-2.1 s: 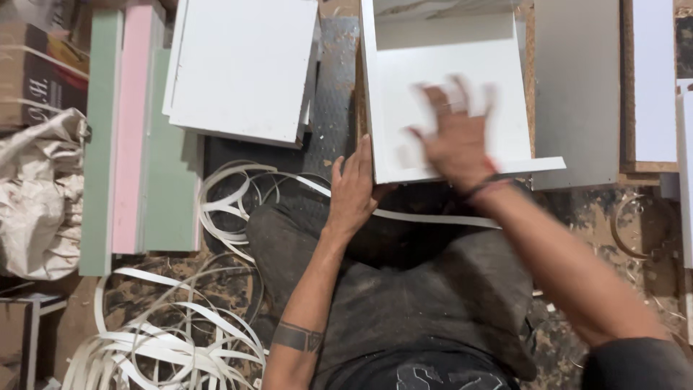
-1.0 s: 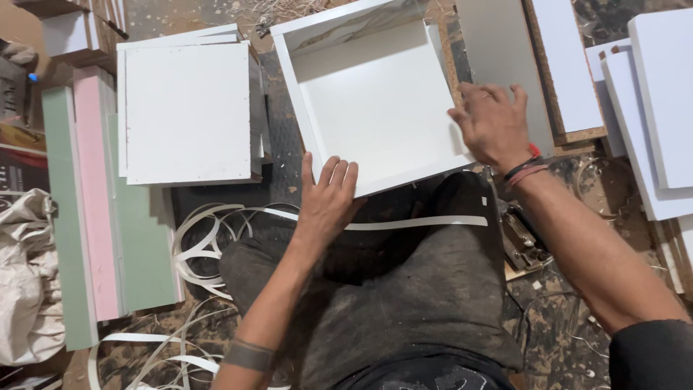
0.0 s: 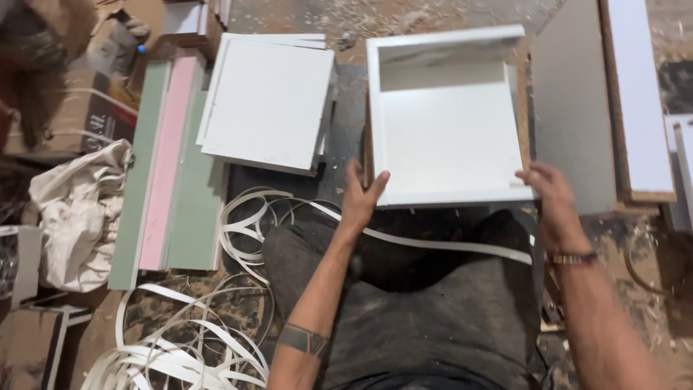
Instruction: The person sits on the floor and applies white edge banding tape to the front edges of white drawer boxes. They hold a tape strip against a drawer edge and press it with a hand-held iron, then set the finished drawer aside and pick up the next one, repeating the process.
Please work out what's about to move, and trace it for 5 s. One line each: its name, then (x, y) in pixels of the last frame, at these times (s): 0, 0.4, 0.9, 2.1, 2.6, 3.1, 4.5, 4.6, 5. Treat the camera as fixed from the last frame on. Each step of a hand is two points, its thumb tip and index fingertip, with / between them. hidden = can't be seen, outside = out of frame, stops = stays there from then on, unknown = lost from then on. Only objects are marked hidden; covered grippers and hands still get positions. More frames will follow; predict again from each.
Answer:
white drawer box with banded edges: (449, 119) (424, 145) (368, 150) (267, 88) stops
metal iron with black handle: (564, 289) (564, 289) (564, 289) (564, 289) (564, 289) (564, 289) (582, 283) (582, 289) (586, 266)
white edge banding tape strip with coiled end: (330, 213) (330, 213) (330, 213) (348, 223) (353, 215) (352, 233) (353, 229) (350, 225) (350, 211)
left hand: (385, 173)/(353, 158) (379, 215)/(360, 204) (333, 224)/(323, 206) (251, 132)/(266, 144) (394, 237)/(395, 221) (421, 268)/(422, 260) (429, 264)/(431, 254) (427, 260)/(430, 250) (439, 229)/(441, 213)
right hand: (530, 169)/(529, 159) (468, 239)/(475, 215) (500, 244)/(495, 232) (470, 245)/(470, 232) (432, 272)/(433, 257) (660, 365)/(683, 371) (617, 344)/(607, 325) (609, 342)/(600, 322) (564, 276)/(572, 261)

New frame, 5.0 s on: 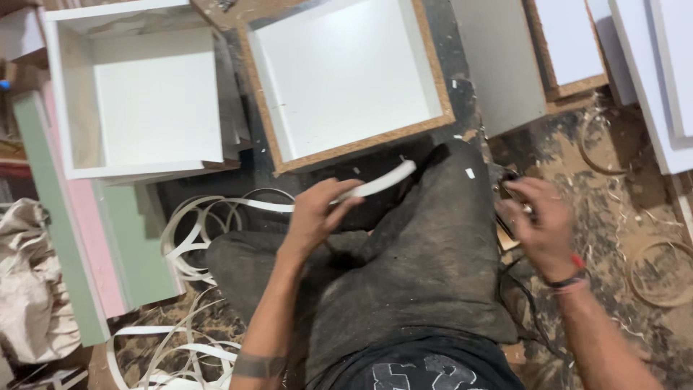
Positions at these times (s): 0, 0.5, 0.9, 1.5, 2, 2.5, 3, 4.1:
metal iron with black handle: (502, 195) (502, 195) (502, 195) (502, 195) (502, 195) (509, 215) (428, 146) (325, 151)
white edge banding tape strip with coiled end: (271, 206) (299, 172) (286, 161) (280, 164) (282, 162) (276, 165) (266, 171) (231, 188)
left hand: (360, 201)/(358, 183) (295, 178)/(295, 165) (270, 170)/(266, 150) (397, 140)/(396, 132) (396, 131)/(395, 129) (396, 129)/(393, 128) (394, 131)/(391, 132) (307, 164)/(303, 162)
right hand: (508, 203)/(512, 185) (443, 139)/(441, 127) (444, 126)/(440, 113) (437, 129)/(433, 115) (520, 152)/(535, 145) (503, 160)/(517, 150) (467, 79)/(483, 83) (355, 105)/(371, 93)

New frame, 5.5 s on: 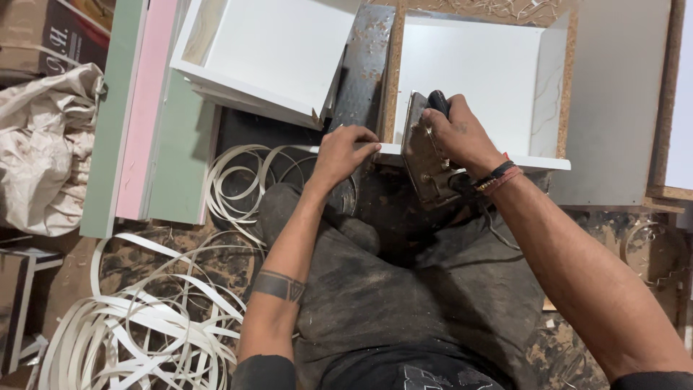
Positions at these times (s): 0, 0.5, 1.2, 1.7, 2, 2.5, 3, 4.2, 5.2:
metal iron with black handle: (433, 149) (415, 149) (412, 150) (416, 149) (418, 148) (422, 151) (501, 163) (561, 167) outside
white edge banding tape strip with coiled end: (303, 149) (304, 151) (300, 169) (257, 176) stops
left hand: (379, 146)/(374, 141) (384, 145)/(377, 143) (363, 152)/(362, 148) (363, 194)/(360, 173) (365, 200)/(366, 185) (364, 199)/(366, 186) (392, 157)/(398, 137) (397, 153)/(398, 144) (396, 154)/(402, 140)
right hand: (427, 110)/(441, 115) (409, 111)/(426, 115) (407, 112)/(425, 112) (403, 111)/(418, 120) (404, 111)/(415, 123) (406, 112)/(419, 120) (494, 127)/(504, 137) (552, 131)/(556, 136) (554, 375)/(558, 373)

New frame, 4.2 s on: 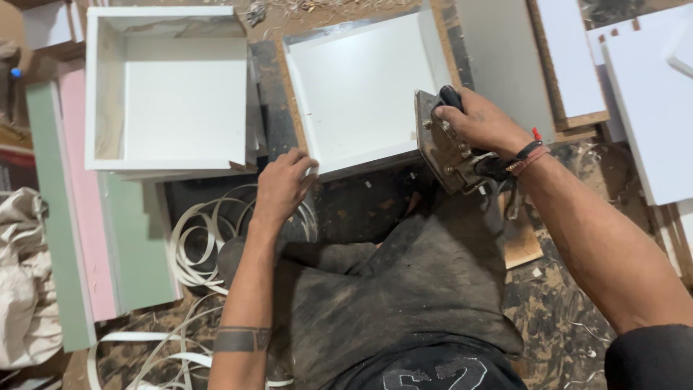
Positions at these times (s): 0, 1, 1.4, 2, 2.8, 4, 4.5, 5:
metal iron with black handle: (453, 141) (560, 364) (523, 222) (515, 215) stops
left hand: (315, 175)/(313, 167) (316, 177)/(316, 162) (317, 177)/(316, 166) (318, 173)/(318, 162) (434, 166)/(438, 124) (338, 176)/(337, 142) (338, 176)/(337, 146) (337, 176)/(337, 148)
right hand: (439, 109)/(448, 111) (544, 323)/(550, 319) (518, 193)/(524, 200) (319, 163)/(319, 131) (430, 109)/(436, 76) (479, 85)/(477, 64) (472, 120)/(470, 127) (466, 130)/(479, 135)

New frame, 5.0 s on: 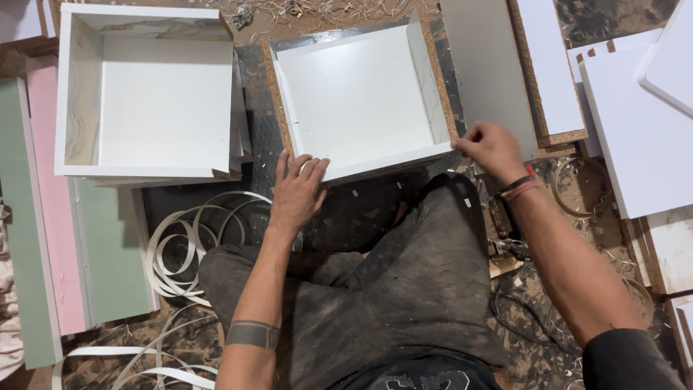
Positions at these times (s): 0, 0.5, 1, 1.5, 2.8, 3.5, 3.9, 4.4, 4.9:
white drawer box with chipboard edges: (360, 97) (360, 97) (360, 97) (360, 97) (364, 101) (325, 83) (325, 91) stops
white edge banding tape strip with coiled end: (186, 247) (186, 247) (186, 247) (186, 247) (186, 247) (186, 247) (197, 241) (204, 219) (251, 224)
left hand: (325, 187)/(325, 159) (326, 187)/(325, 160) (326, 188)/(326, 162) (325, 186)/(325, 162) (290, 161)/(298, 149) (399, 172)/(405, 154) (287, 233)/(284, 225) (293, 201)/(288, 189) (358, 229)/(329, 193)
right hand: (453, 144)/(466, 148) (460, 129)/(458, 135) (459, 132)/(455, 134) (479, 101)/(479, 94) (463, 149)/(469, 143) (400, 170)/(412, 139) (410, 203)/(414, 187) (389, 214)/(387, 202) (358, 226)/(356, 201)

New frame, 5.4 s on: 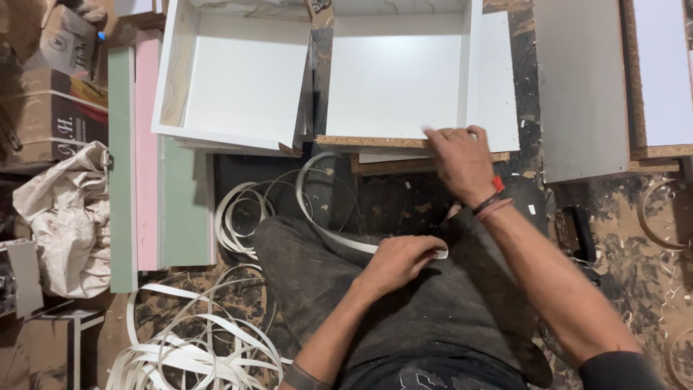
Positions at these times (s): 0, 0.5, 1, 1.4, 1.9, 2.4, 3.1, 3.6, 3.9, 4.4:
white drawer box with chipboard edges: (401, 71) (417, 86) stops
metal iron with black handle: (574, 236) (574, 236) (574, 236) (574, 236) (574, 236) (574, 236) (588, 235) (536, 156) (519, 152) (427, 173)
white edge banding tape strip with coiled end: (303, 208) (301, 198) (321, 181) (324, 176) (337, 183) (340, 184) (325, 188) (325, 189) (322, 188) (306, 188)
left hand: (434, 255)/(441, 245) (424, 219)/(427, 201) (386, 189)/(387, 175) (385, 184)/(385, 170) (452, 168)/(462, 154) (463, 162)/(467, 155) (459, 161)/(461, 157) (457, 163)/(462, 157) (457, 164)/(459, 158) (384, 185)/(381, 183)
right hand: (433, 146)/(425, 130) (456, 189)/(459, 176) (529, 135)/(531, 137) (524, 134)/(529, 135) (526, 137)/(529, 136) (607, 170)/(610, 171) (605, 193)/(592, 209) (548, 103)/(551, 117) (524, 101)/(530, 115) (415, 131)/(427, 137)

